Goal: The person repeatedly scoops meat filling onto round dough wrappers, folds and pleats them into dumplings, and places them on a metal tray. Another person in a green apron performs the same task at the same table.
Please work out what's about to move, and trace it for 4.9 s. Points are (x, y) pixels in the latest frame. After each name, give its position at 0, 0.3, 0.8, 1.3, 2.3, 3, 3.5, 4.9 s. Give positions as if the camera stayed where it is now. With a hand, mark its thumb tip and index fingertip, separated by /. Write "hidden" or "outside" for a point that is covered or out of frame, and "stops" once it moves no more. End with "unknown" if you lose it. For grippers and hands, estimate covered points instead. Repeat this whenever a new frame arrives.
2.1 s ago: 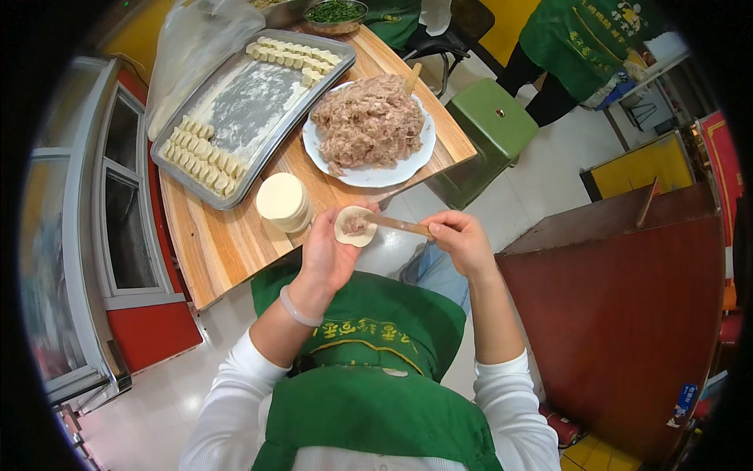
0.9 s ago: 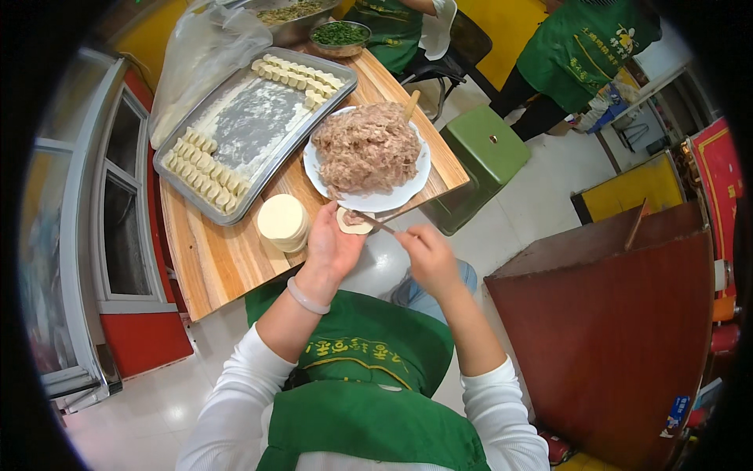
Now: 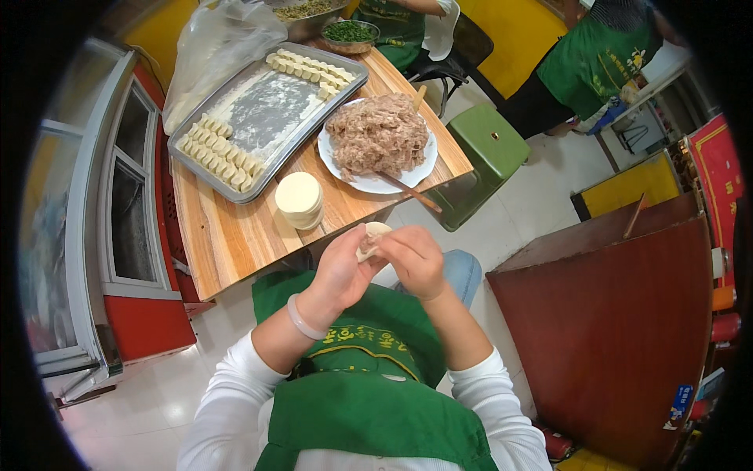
round dough wrapper / dumpling: (372, 239) (364, 244) (360, 246) (362, 249) (368, 247) (370, 256) (367, 253) (359, 244)
left hand: (360, 227)/(381, 227) (371, 246)/(382, 232) (363, 242)/(370, 226) (351, 237)/(376, 235) (357, 232)/(374, 238) (362, 238)/(380, 244) (371, 256)/(386, 242) (356, 230)/(352, 246)
right hand: (383, 251)/(383, 240) (378, 238)/(380, 232) (375, 242)/(370, 238) (371, 239)/(367, 237) (381, 231)/(358, 222) (370, 235)/(346, 232) (381, 235)/(352, 234) (373, 238)/(370, 237)

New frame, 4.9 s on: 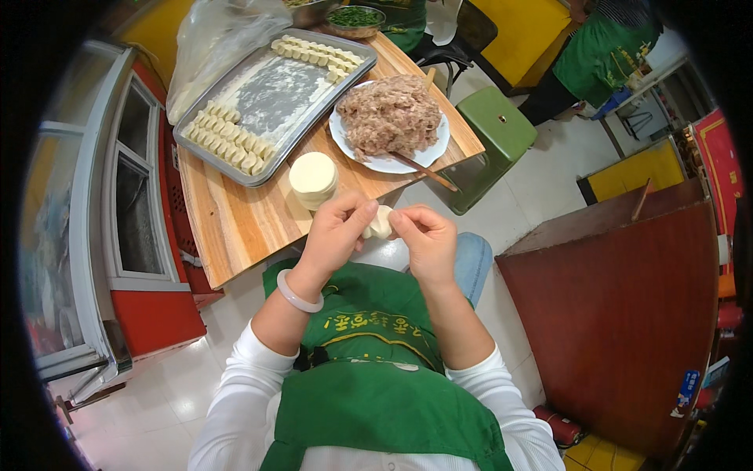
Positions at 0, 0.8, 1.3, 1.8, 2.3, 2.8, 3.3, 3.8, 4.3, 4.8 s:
dark wooden filling spatula: (425, 171) (425, 171) hidden hidden hidden (420, 151) (413, 160) (406, 168) (401, 156) (409, 185)
round dough wrapper / dumpling: (378, 223) (356, 212) (259, 113) (251, 122) (240, 119) stops
round dough wrapper / dumpling: (312, 173) (312, 173) (331, 171) (319, 174) (307, 164) (358, 194) (396, 217) (379, 182) (376, 185) (370, 184)
left hand: (373, 208)/(369, 225) (335, 208)/(342, 192) (324, 175)/(312, 160) (313, 170)/(307, 163) (280, 161)/(303, 144) (407, 223)/(407, 216) (387, 199)/(400, 195) (358, 160)/(379, 150) (357, 163)/(376, 151) (348, 170)/(368, 158)
right hand: (391, 216)/(387, 216) (362, 208)/(366, 205) (262, 110)/(268, 107) (253, 115)/(256, 112) (394, 158)/(386, 140) (427, 171)/(413, 162) (416, 163)/(408, 161) (423, 180)/(412, 171) (425, 173)/(414, 164) (435, 199)/(425, 190)

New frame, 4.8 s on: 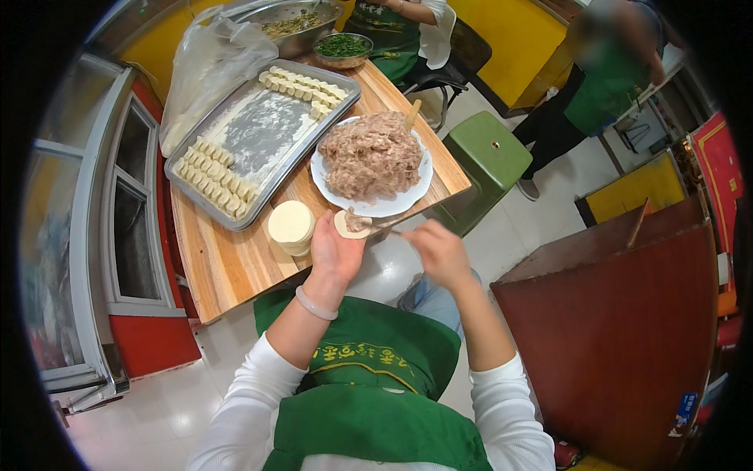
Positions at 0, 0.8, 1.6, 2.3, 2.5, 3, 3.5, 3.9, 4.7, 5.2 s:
dark wooden filling spatula: (386, 230) (387, 257) (401, 209) (406, 208) (383, 227) (383, 227) (387, 206) (397, 212) stops
round dough wrapper / dumpling: (352, 224) (352, 246) (353, 244) (355, 223) (356, 222) (358, 225) (352, 249) (363, 259) (348, 268) (358, 267)
left hand: (330, 210)/(351, 197) (331, 233)/(361, 224) (336, 229)/(361, 226) (337, 207)/(357, 199) (337, 207)/(358, 198) (337, 211)/(359, 202) (333, 233)/(363, 228) (350, 249)/(371, 245) (353, 260)/(364, 247) (344, 253)/(373, 251)
right hand: (416, 239)/(406, 231) (411, 258)/(403, 253) (422, 224)/(418, 218) (433, 224)/(425, 215) (407, 246)/(399, 236) (412, 242)/(401, 232) (397, 232)/(391, 220) (372, 268)/(374, 260) (364, 264)/(359, 260) (364, 262)/(361, 257)

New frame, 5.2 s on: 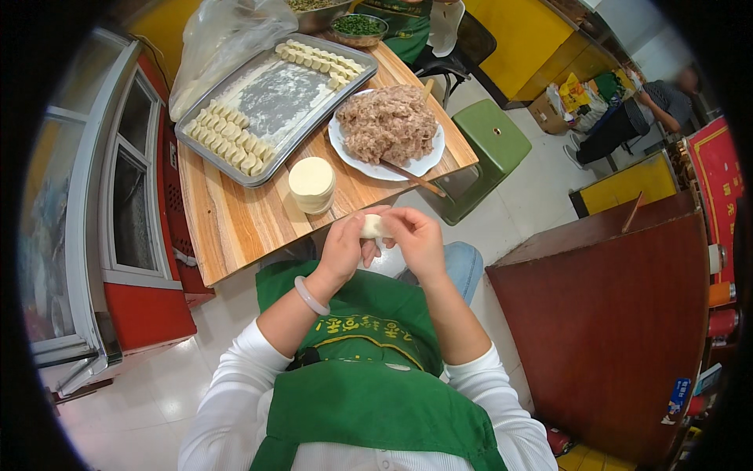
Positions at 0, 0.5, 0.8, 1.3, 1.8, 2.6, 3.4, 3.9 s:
round dough wrapper / dumpling: (374, 227) (375, 225) (381, 226) (384, 236) (398, 251) (377, 214) (374, 224) (373, 226)
left hand: (360, 214)/(387, 214) (365, 211)/(387, 218) (367, 212)/(386, 220) (374, 218)/(389, 224) (379, 229)/(390, 223) (363, 208)/(378, 222) (364, 209)/(365, 226) (369, 232)/(377, 216)
right hand: (380, 222)/(377, 218) (392, 211)/(389, 206) (394, 213)/(370, 210) (383, 216)/(358, 209) (389, 230)/(373, 229) (398, 203)/(389, 199) (386, 217)/(382, 216) (380, 221)/(378, 216)

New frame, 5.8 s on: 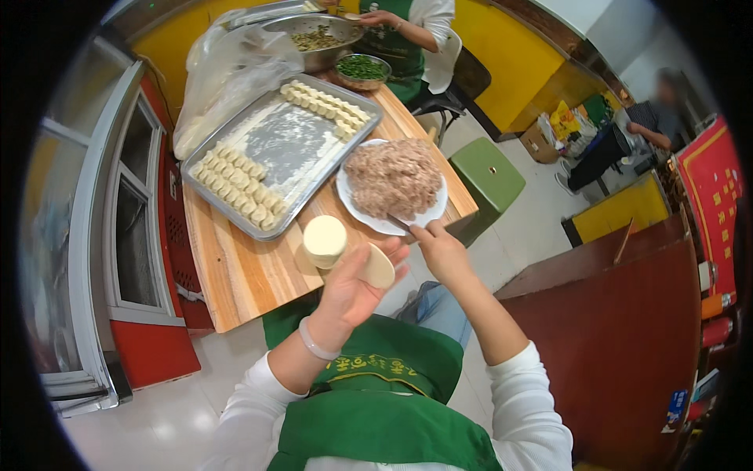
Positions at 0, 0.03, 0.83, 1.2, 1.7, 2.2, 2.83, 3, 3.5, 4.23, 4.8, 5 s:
dark wooden filling spatula: (405, 224) (406, 226) (412, 237) (430, 224) (417, 241) (406, 248) (427, 220) (418, 233) (421, 247) (423, 226) (420, 228) (411, 242)
round dough wrapper: (376, 266) (385, 268) (383, 242) (381, 241) (378, 240) (377, 240) (381, 242) stops
left hand: (356, 241)/(378, 235) (366, 244)/(390, 241) (367, 220)/(387, 213) (364, 221)/(383, 210) (359, 224)/(378, 212) (355, 220)/(379, 211) (361, 225)/(381, 215) (362, 225)/(380, 214) (355, 223)/(382, 218) (358, 222)/(385, 219) stops
right hand: (430, 244)/(423, 232) (430, 244)/(422, 233) (428, 248)/(419, 236) (444, 246)/(435, 234) (434, 256)/(424, 246) (427, 262)/(416, 253) (444, 240)/(433, 229) (438, 246)/(428, 233) (435, 259)/(429, 250) (437, 241)/(432, 233) (436, 242)/(430, 235) (430, 248)/(425, 242)

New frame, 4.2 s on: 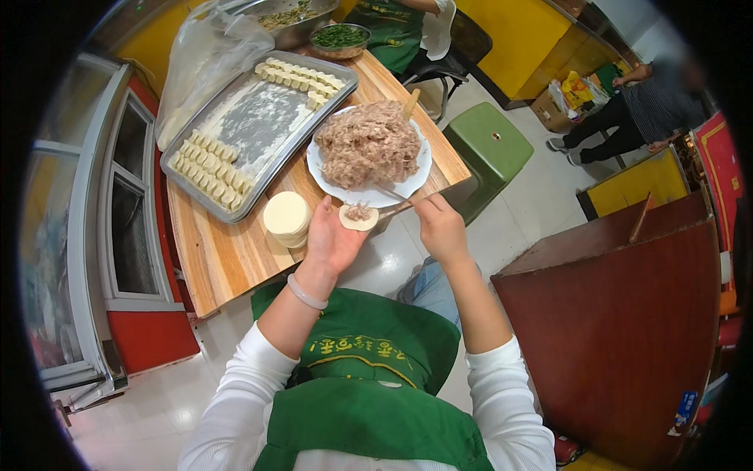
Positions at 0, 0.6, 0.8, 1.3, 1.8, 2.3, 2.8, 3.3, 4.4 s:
dark wooden filling spatula: (397, 195) (391, 198) (380, 214) (397, 199) (389, 213) (392, 219) (385, 230) (394, 230) (392, 197)
round dough wrapper: (359, 215) (359, 217) (360, 217) (361, 217) (356, 216) (358, 217) (354, 219) (354, 231) (361, 216)
left hand: (330, 197)/(361, 191) (329, 196)/(363, 190) (331, 194)/(364, 187) (333, 195)/(363, 187) (328, 197)/(360, 190) (332, 198)/(359, 188) (325, 201)/(357, 194) (329, 215)/(364, 210) (335, 193)/(366, 187)
right hand: (418, 212)/(411, 203) (415, 213)/(408, 205) (409, 220)/(401, 214) (419, 215)/(411, 205) (419, 231)/(409, 218) (423, 236)/(414, 226) (417, 248)/(404, 236) (421, 239)/(416, 231) (418, 216)/(410, 206)

